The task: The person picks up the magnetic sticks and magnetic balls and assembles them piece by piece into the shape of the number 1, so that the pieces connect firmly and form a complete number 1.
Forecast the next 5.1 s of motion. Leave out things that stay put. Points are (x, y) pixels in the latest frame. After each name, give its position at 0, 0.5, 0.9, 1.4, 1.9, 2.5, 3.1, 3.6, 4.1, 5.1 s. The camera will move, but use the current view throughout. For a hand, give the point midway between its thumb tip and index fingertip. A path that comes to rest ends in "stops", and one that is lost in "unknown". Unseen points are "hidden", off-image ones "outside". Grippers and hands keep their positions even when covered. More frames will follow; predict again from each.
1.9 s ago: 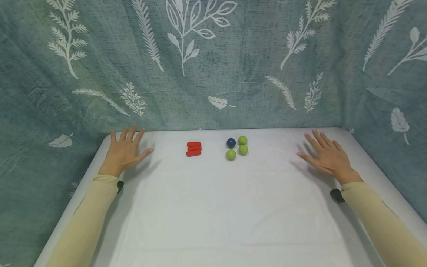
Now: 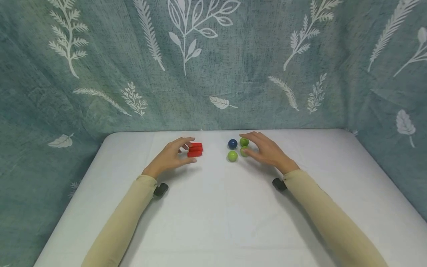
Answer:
red magnetic stick: (195, 154) (195, 154) (195, 154) (194, 154) (193, 155) (193, 155) (194, 154) (203, 150) (209, 147) (224, 152)
left hand: (201, 149) (199, 150) (200, 151) (201, 151) (200, 151) (200, 152) (202, 151) (208, 147) (213, 144) (228, 149)
right hand: (245, 144) (239, 141) (236, 142) (235, 142) (235, 143) (235, 143) (235, 142) (237, 141) (238, 139) (234, 139)

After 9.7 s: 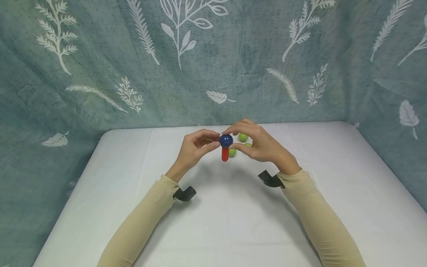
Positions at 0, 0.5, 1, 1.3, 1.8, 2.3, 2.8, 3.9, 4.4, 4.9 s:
lime green magnetic ball: (248, 148) (248, 148) (248, 148) (248, 148) (248, 148) (248, 148) (248, 148) (249, 148) (249, 139) (244, 142)
right hand: (231, 142) (231, 143) (231, 143) (230, 143) (229, 144) (235, 140) (250, 141) (252, 147) (252, 139) (246, 142)

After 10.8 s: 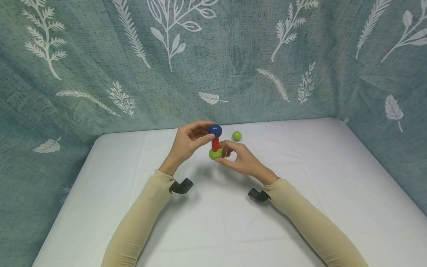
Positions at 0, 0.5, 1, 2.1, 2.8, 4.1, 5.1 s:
dark blue magnetic ball: (215, 131) (216, 132) (216, 132) (217, 132) (217, 131) (218, 131) (221, 124)
red magnetic stick: (215, 145) (216, 145) (216, 145) (217, 145) (218, 144) (218, 144) (220, 137)
lime green magnetic ball: (215, 154) (216, 154) (216, 154) (217, 153) (217, 153) (218, 152) (219, 146)
red magnetic stick: hidden hidden hidden (189, 147) (189, 147) (189, 149) (207, 155)
left hand: (219, 131) (220, 132) (221, 132) (206, 130) (193, 149) (196, 150) (212, 154)

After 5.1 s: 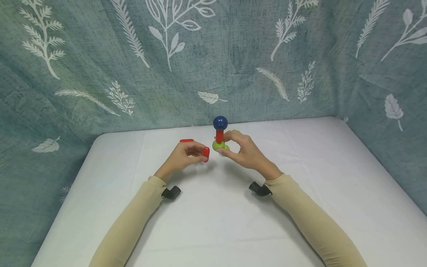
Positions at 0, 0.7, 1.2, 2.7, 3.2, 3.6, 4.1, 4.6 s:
dark blue magnetic ball: (220, 123) (218, 123) (217, 124) (216, 123) (216, 124) (215, 124) (215, 125) (213, 129)
red magnetic stick: (220, 136) (217, 136) (217, 137) (217, 138) (217, 139) (216, 139) (215, 140) (214, 144)
lime green magnetic ball: (218, 145) (216, 145) (216, 146) (217, 148) (217, 150) (216, 150) (215, 152) (214, 158)
red magnetic stick: (206, 154) (213, 156) (215, 157) (217, 161) (217, 162) (216, 163) (215, 165) (214, 172)
left hand: (211, 154) (217, 156) (220, 157) (207, 143) (216, 125) (219, 127) (219, 126) (218, 130)
right hand: (222, 146) (220, 146) (219, 147) (221, 149) (221, 150) (221, 151) (220, 152) (218, 157)

